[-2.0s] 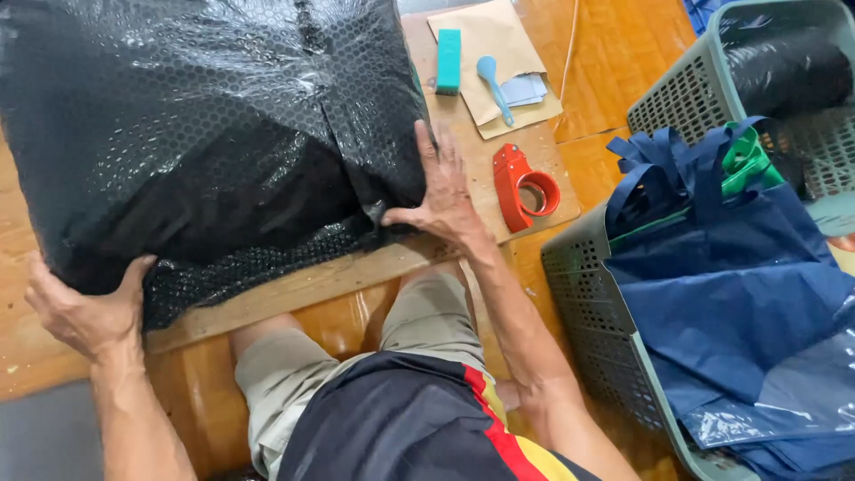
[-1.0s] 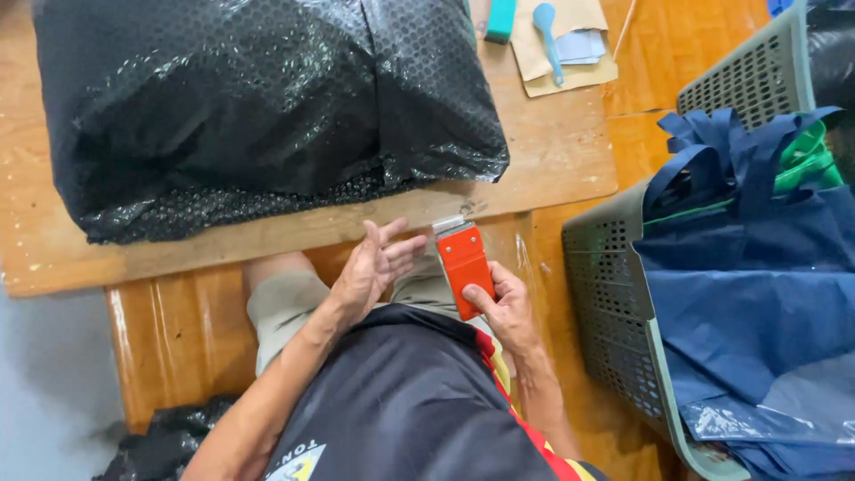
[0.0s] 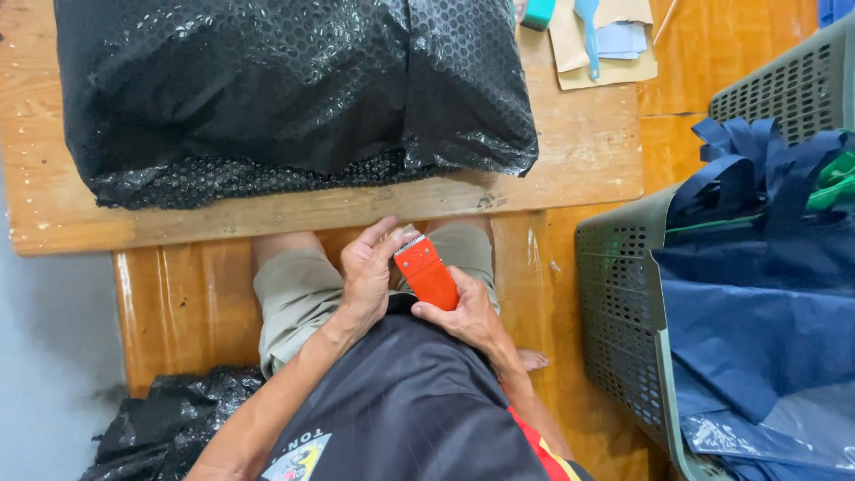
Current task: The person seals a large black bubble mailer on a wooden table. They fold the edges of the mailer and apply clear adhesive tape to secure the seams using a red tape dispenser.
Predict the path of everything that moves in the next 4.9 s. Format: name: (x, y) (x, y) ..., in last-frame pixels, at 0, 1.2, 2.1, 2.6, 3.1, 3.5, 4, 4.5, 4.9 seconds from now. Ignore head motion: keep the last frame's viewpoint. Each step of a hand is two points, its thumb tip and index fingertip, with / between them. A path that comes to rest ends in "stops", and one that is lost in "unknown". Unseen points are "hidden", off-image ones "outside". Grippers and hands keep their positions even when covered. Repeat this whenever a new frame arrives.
red tape dispenser: (426, 273) (422, 279) (423, 273) (440, 288) (453, 293) (548, 222) (603, 135) (609, 143) (609, 143)
left hand: (401, 233)/(392, 215) (391, 227)/(380, 201) (405, 237)/(387, 200) (426, 270)/(463, 259) (445, 273)/(474, 264) (421, 271)/(395, 184) (400, 262)/(402, 188) (375, 251)/(417, 186) (387, 278)/(417, 192)
right hand: (415, 308)/(434, 290) (413, 314)/(425, 294) (409, 307)/(423, 291) (417, 307)/(427, 297) (430, 309)/(444, 310) (523, 234)/(541, 238) (568, 154)/(612, 145) (581, 166)/(616, 150) (459, 225)/(446, 220)

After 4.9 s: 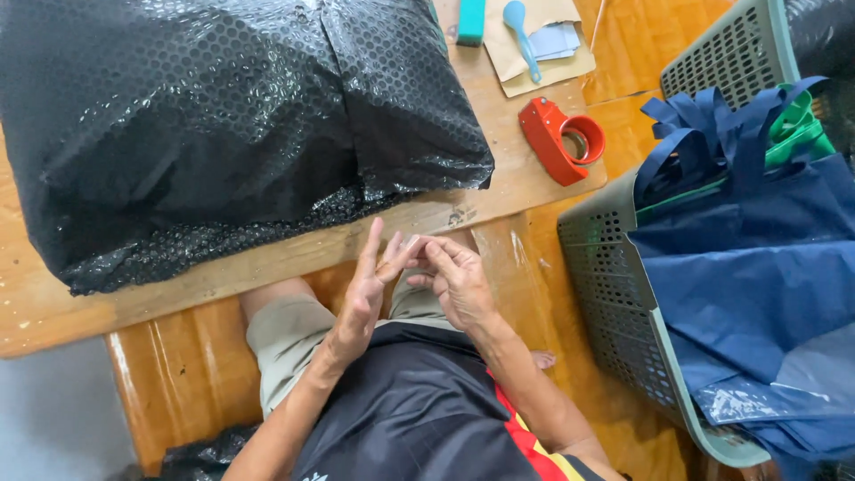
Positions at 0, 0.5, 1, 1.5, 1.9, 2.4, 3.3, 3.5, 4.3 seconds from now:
piece of clear tape: (415, 244) (402, 241) (410, 255) (405, 257) (402, 263) (398, 253) hidden hidden hidden
left hand: (356, 314)/(378, 222) (398, 332)/(385, 229) (406, 343)/(380, 232) (387, 314)/(359, 224) (368, 303)/(357, 222) (379, 316)/(365, 221) (384, 308)/(352, 216) (372, 297)/(348, 222) (376, 286)/(345, 221)
right hand: (429, 245)/(416, 242) (434, 239)/(429, 241) (417, 247)/(409, 246) (407, 260)/(406, 259) (403, 273)/(402, 272) (404, 276)/(401, 273) (444, 266)/(438, 271) (469, 242)/(477, 244) (523, 211)/(545, 222)

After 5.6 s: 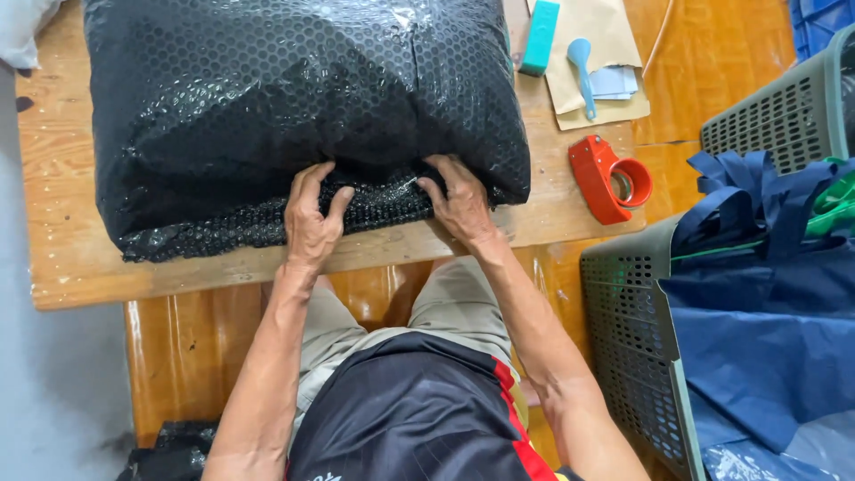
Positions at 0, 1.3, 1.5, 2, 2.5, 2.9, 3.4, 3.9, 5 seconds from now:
large black bubble mailer: (307, 91) (315, 90) (317, 86) (320, 89) stops
left hand: (348, 188)/(331, 162) (306, 204)/(286, 174) (306, 212)/(282, 177) (288, 214)/(226, 184) (235, 204)/(198, 183) (232, 200)/(207, 185) (240, 201)/(225, 191) (247, 203)/(236, 189) (248, 207)/(226, 200)
right hand: (420, 178)/(424, 158) (323, 204)/(324, 187) (282, 184)/(284, 181) (291, 196)/(273, 171) (287, 198)/(270, 166) (288, 199)/(279, 175) (290, 192)/(280, 173) (293, 189)/(283, 176) (291, 188)/(288, 170)

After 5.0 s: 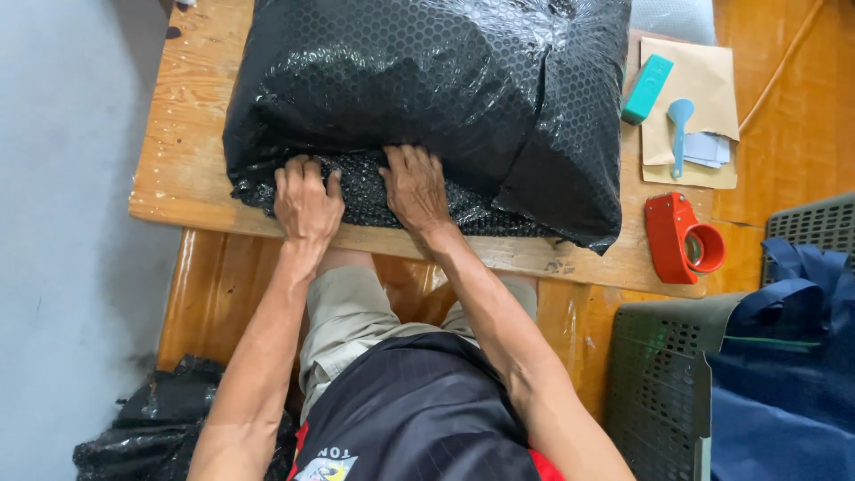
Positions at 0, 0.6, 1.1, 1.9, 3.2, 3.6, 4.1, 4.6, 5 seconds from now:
left hand: (335, 175)/(317, 164) (329, 167)/(297, 156) (516, 197)/(509, 187) (495, 199)/(509, 183) (497, 212)/(511, 198) (524, 191)/(511, 192) (512, 197)/(504, 196) (512, 208)/(500, 211) (498, 201)/(514, 182)
right hand: (381, 168)/(385, 150) (381, 169)/(385, 150) (377, 173)/(383, 148) (509, 208)/(508, 214) (563, 213)/(568, 208) (551, 214)/(557, 207) (548, 197)/(547, 192) (534, 195)/(536, 187) (532, 204)/(521, 188)

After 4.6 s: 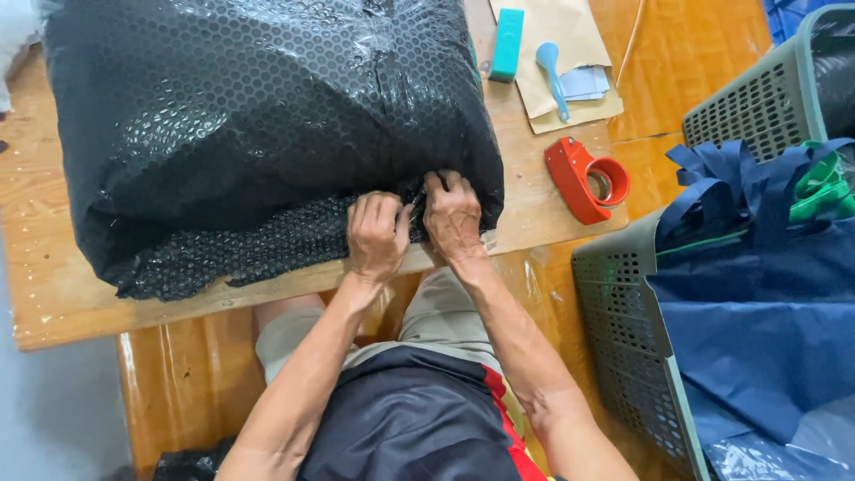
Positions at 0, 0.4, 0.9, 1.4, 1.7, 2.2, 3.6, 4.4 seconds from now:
large black bubble mailer: (271, 110) (269, 110) (272, 113) (271, 110) (273, 106) (273, 113) (269, 101) (266, 91)
left hand: (410, 205)/(398, 213) (394, 203)/(402, 180) (395, 209)/(408, 180) (404, 209)/(408, 185) (402, 209)/(410, 182) (407, 200)/(409, 174) (400, 131)/(397, 158) (284, 222)/(280, 217)
right hand: (428, 184)/(428, 176) (431, 193)/(415, 182) (428, 205)/(410, 179) (449, 204)/(450, 182) (446, 222)/(457, 200) (430, 227)/(427, 233) (405, 149)/(417, 151) (405, 150)/(415, 151)

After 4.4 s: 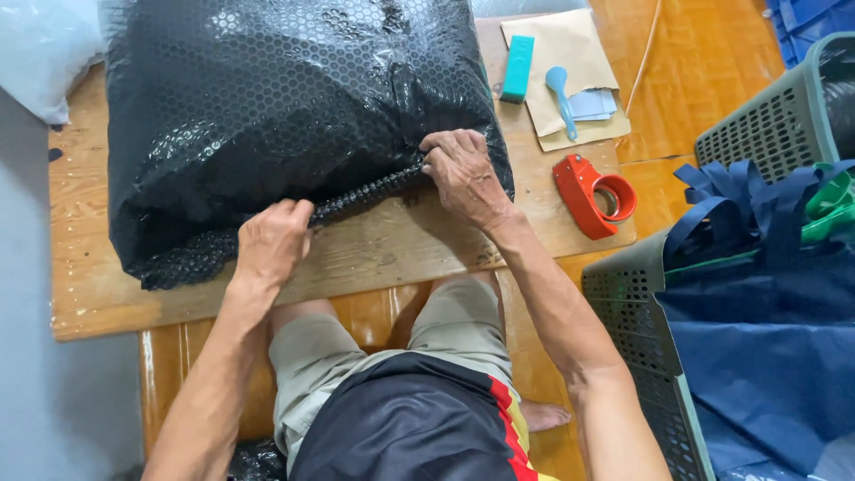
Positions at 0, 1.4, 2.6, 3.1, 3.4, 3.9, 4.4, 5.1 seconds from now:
left hand: (305, 228)/(301, 223) (405, 149)/(397, 147) (403, 150)/(399, 144) (406, 156)/(405, 148) (405, 150)/(404, 150) stops
right hand: (420, 163)/(430, 164) (423, 147)/(446, 133) (426, 145)/(436, 139) (426, 144)/(428, 139) (424, 146)/(431, 146) (422, 144)/(445, 129) (470, 151)/(473, 138) (458, 152)/(472, 148)

